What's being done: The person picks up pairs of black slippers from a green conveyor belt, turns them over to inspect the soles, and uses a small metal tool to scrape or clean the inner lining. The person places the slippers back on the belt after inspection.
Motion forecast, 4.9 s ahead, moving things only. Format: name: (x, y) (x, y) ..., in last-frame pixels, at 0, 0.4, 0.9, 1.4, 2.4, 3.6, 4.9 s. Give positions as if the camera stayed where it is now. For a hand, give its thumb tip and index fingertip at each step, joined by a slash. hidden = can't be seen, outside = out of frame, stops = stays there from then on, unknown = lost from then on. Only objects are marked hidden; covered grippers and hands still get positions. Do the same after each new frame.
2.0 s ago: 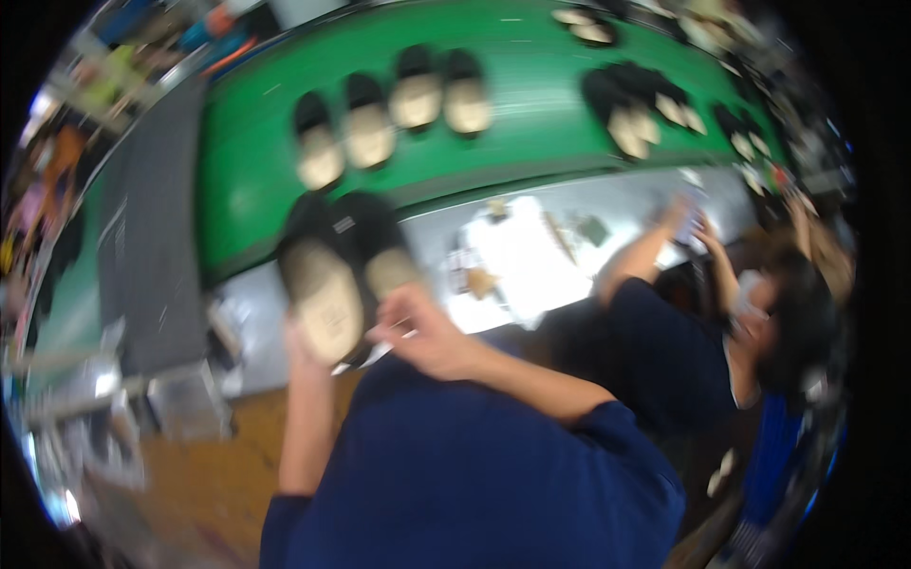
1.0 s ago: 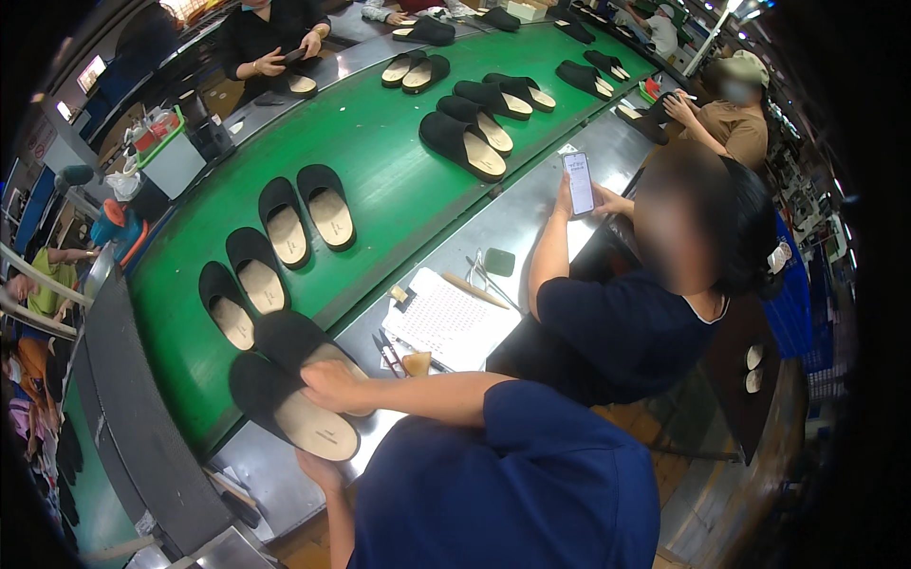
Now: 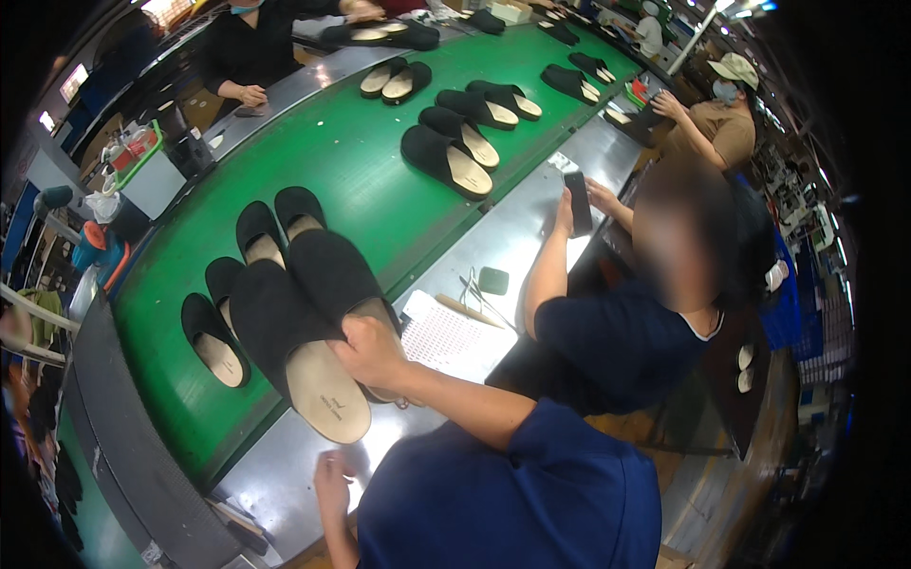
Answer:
black slipper with beige insole: (296, 349) (341, 392) (319, 111) (315, 121) (315, 121) (315, 121) hidden
black slipper with beige insole: (344, 296) (353, 333) (342, 97) (345, 99) (345, 99) (345, 99) hidden
black slipper with beige insole: (214, 339) (214, 339) (214, 339) (214, 339) (148, 354) (314, 431) (247, 444)
black slipper with beige insole: (225, 289) (225, 289) (225, 289) (225, 289) (188, 342) (347, 393) (308, 377)
left hand: (334, 453)/(341, 456) (354, 450)/(365, 464) (357, 450)/(372, 465) (250, 390)/(254, 394) (170, 388)/(168, 372) (316, 445)/(303, 445) (252, 475)/(243, 445)
right hand: (331, 339)/(349, 341) (350, 361)/(364, 357) (289, 152)/(292, 143) (284, 314)/(287, 309) (245, 402)/(229, 336) (356, 396)/(359, 360) (331, 393)/(306, 346)

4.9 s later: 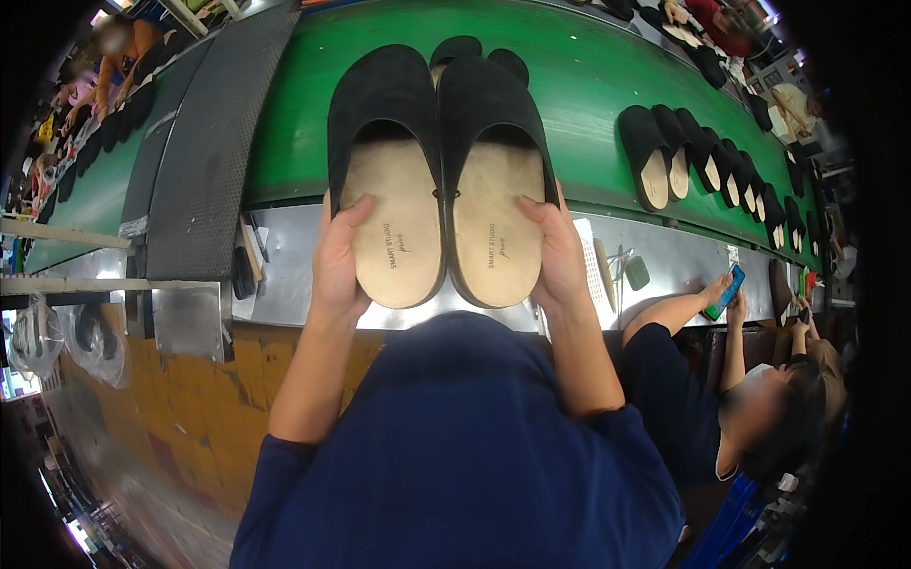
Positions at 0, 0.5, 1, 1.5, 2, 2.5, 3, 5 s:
black slipper with beige insole: (387, 176) (375, 182) (417, 182) (396, 208) (354, 184) (366, 220) (380, 234) (222, 52)
black slipper with beige insole: (495, 181) (485, 194) (524, 180) (515, 209) (495, 184) (444, 207) (433, 225) (246, 19)
black slipper with beige insole: (454, 54) (454, 54) (454, 54) (454, 54) (454, 54) (454, 54) (454, 54) (396, 100)
black slipper with beige insole: (508, 65) (508, 65) (508, 65) (508, 65) (508, 65) (508, 65) (508, 65) (439, 116)
left hand: (362, 203)/(376, 176) (318, 181)/(380, 165) (333, 194)/(366, 160) (395, 232)/(388, 190) (280, 247)/(304, 207) (306, 228)/(335, 214) (403, 274)/(384, 267) (415, 102)/(407, 102)
right hand: (524, 206)/(523, 158) (562, 168)/(509, 156) (576, 192)/(516, 175) (493, 226)/(490, 192) (580, 211)/(549, 191) (488, 194)/(456, 196) (449, 238)/(447, 229) (459, 234)/(458, 228)

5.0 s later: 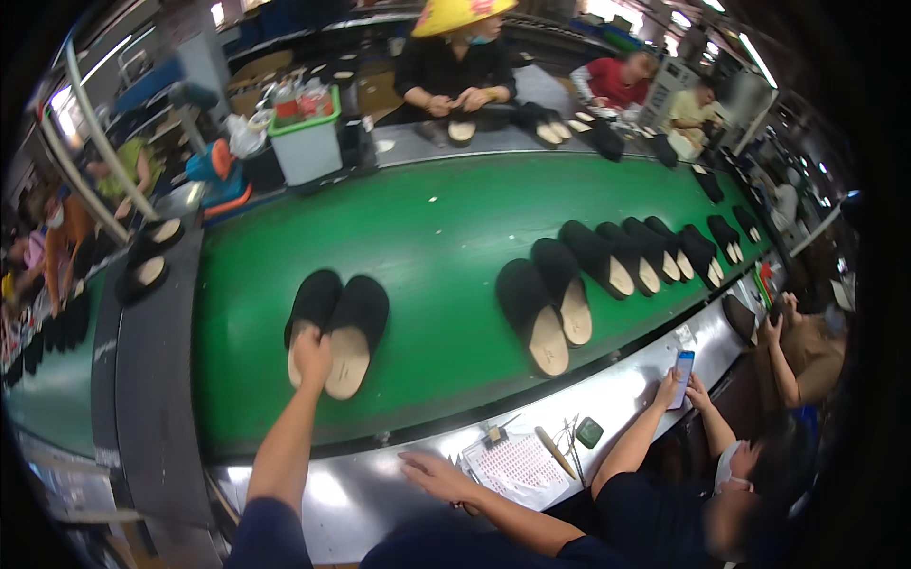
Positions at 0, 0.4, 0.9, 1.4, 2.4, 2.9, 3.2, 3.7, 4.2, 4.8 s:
black slipper with beige insole: (310, 326) (334, 448) (341, 448) (318, 466) (319, 477) (340, 478) (336, 492) (329, 518) (308, 528) (307, 526)
black slipper with beige insole: (354, 336) (394, 467) (400, 452) (417, 507) (410, 529) (410, 524) (430, 527) (435, 535) (427, 564) (400, 555)
left hand: (327, 332)/(319, 332) (362, 475)/(352, 473) (331, 468)/(334, 451) (302, 507)/(333, 488) (266, 494)/(312, 471) (270, 495)/(307, 466) (276, 518)/(313, 490) (357, 531)/(331, 501) (262, 548)/(272, 511) (270, 565)/(280, 534)
right hand: (402, 473)/(401, 458) (400, 470)/(429, 439) (413, 439)/(419, 422) (463, 464)/(426, 464) (463, 457)/(417, 449) (475, 451)/(425, 449) (498, 462)/(445, 461) (422, 505)/(414, 472) (486, 490)/(441, 482) (489, 493)/(457, 474)

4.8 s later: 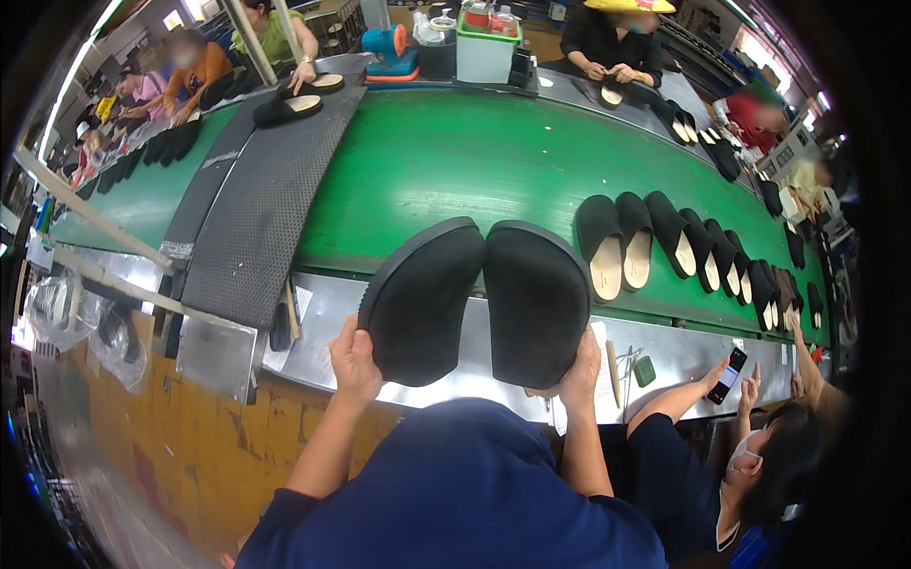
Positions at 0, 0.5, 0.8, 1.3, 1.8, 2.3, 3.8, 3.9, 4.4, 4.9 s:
black slipper with beige insole: (420, 302) (339, 300) (412, 320) (431, 341) (437, 319) (464, 345) (479, 368) (478, 368) (471, 371) (448, 354)
black slipper with beige insole: (538, 304) (502, 304) stops
thin pen-like tool with metal tip: hidden (540, 359) (540, 359) (549, 384) (599, 332) (550, 377) (596, 340) (596, 336) (604, 327) (579, 301)
left hand: (360, 327)/(379, 311) (287, 345)/(323, 276) (375, 356)/(385, 310) (436, 385)/(425, 335) (410, 326)/(429, 294) (458, 378)/(462, 300) (458, 402)/(478, 326) (458, 403)/(480, 327) (436, 408)/(470, 335) (399, 359)/(435, 320)
right hand: (587, 331)/(560, 314) (502, 342)/(500, 332) (552, 368)/(554, 360) (542, 398)/(552, 376) (563, 332)/(566, 323) (479, 359)/(490, 345) (538, 332)/(540, 322) (542, 328)/(542, 320) (557, 320)/(550, 313) (544, 314)/(545, 324)

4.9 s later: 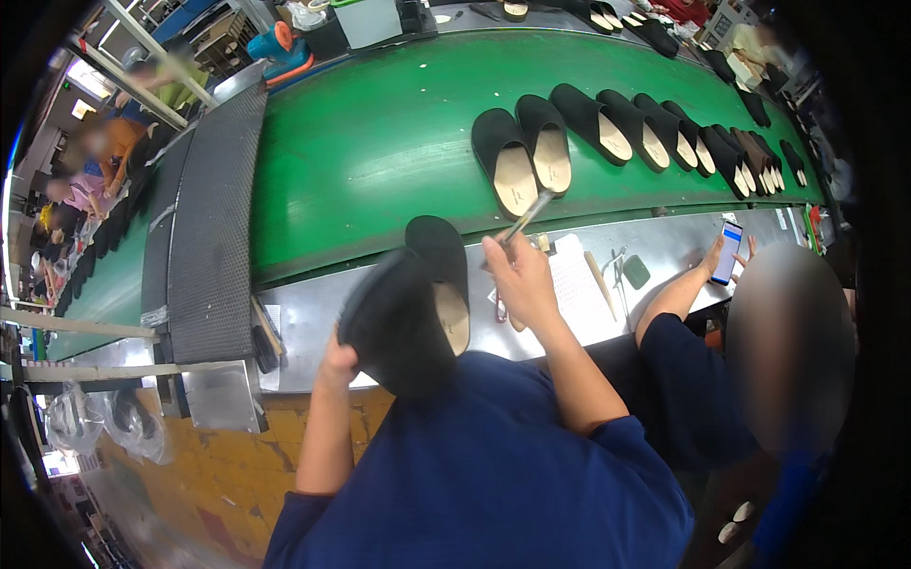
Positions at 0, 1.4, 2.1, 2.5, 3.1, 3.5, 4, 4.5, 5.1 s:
black slipper with beige insole: (396, 324) (393, 252) (335, 231) (364, 219) (361, 252) (340, 262) (375, 323) (188, 162) (178, 154)
black slipper with beige insole: (441, 277) (459, 233) (456, 190) (460, 189) (445, 239) (438, 233) (423, 299) (211, 123) (201, 123)
black slipper with beige insole: (504, 162) (504, 162) (504, 162) (504, 162) (504, 162) (504, 162) (504, 162) (504, 162) (447, 165)
black slipper with beige insole: (544, 144) (544, 144) (544, 144) (544, 144) (544, 144) (544, 144) (544, 144) (544, 144) (482, 132)
left hand: (342, 347)/(377, 294) (402, 301)/(424, 287) (331, 310)/(291, 284) (339, 311)/(300, 271) (303, 301)/(332, 271) (265, 302)/(314, 256) (345, 304)/(376, 289) (174, 169)/(199, 143) (445, 324)/(444, 309)
right hand: (486, 249)/(494, 259) (442, 281)/(425, 282) (495, 256)/(521, 198) (487, 251)/(512, 189) (468, 255)/(468, 229) (458, 278)/(443, 237) (476, 288)/(465, 292) (491, 249)/(490, 249) (502, 167)/(520, 163)

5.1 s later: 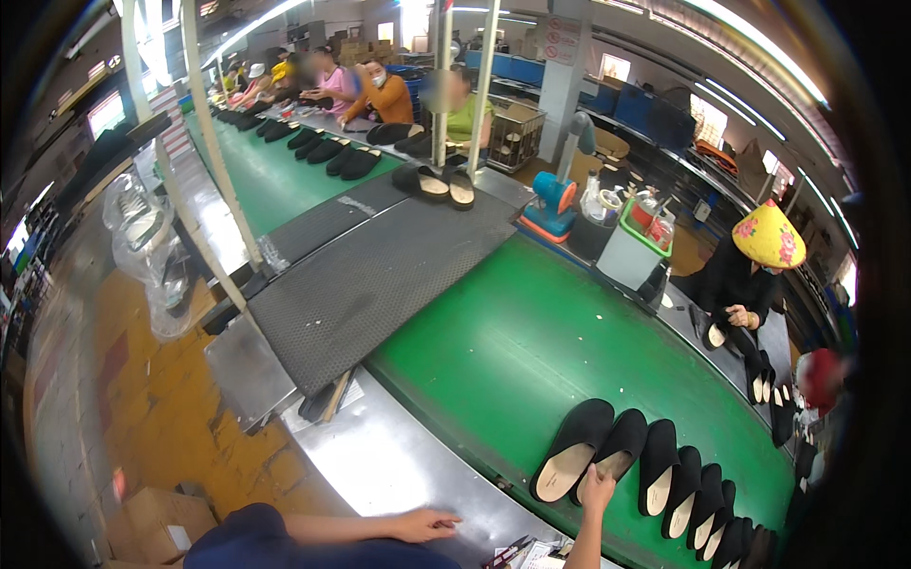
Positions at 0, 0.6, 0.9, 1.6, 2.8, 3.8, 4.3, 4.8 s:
black slipper with beige insole: (572, 450) (568, 446) (585, 460) (497, 498) (471, 489) (460, 502) (455, 472) (463, 482)
black slipper with beige insole: (615, 451) (611, 447) (647, 436) (571, 535) (543, 531) (551, 559) (564, 555) (567, 549)
left hand: (452, 532)/(459, 520) (450, 503)/(454, 488) (518, 492)/(516, 443) (469, 495)/(495, 454) (446, 446)/(483, 446) (444, 477)/(486, 484) (379, 460)/(426, 449) (387, 488)/(421, 460)
right hand: (595, 466)/(606, 470) (592, 452)/(600, 450) (619, 465)/(630, 450) (584, 543)/(579, 517) (590, 534)/(579, 507) (517, 547)/(533, 527) outside/(596, 545) outside/(601, 550)

